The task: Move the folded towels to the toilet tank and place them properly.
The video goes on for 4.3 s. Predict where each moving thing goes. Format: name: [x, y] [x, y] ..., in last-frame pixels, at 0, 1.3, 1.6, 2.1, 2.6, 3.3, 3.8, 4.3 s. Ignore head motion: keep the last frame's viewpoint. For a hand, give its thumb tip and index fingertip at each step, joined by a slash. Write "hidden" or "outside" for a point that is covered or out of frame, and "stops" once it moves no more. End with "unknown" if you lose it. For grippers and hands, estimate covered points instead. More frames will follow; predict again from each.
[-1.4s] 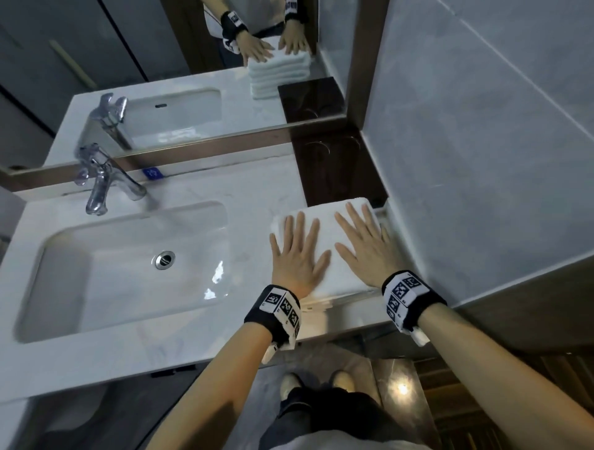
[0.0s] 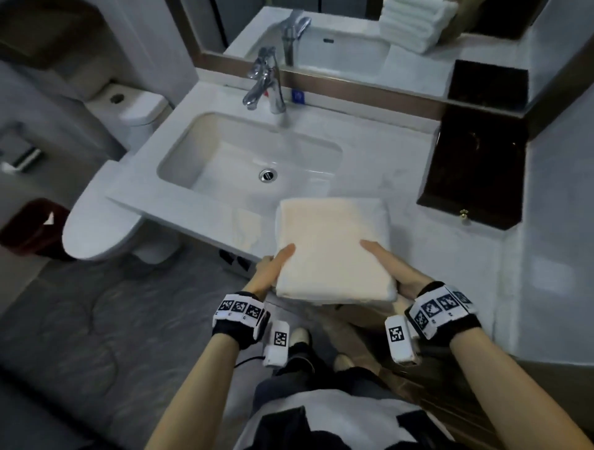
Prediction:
stack of folded white towels: [334, 249] [17, 257] outside outside outside outside outside outside
left hand: [295, 242]/[289, 254] outside/[12, 287] outside outside outside outside outside [5, 4]/outside
right hand: [359, 243]/[354, 254] [64, 229]/[63, 235] [14, 169]/[17, 181] outside outside outside outside outside

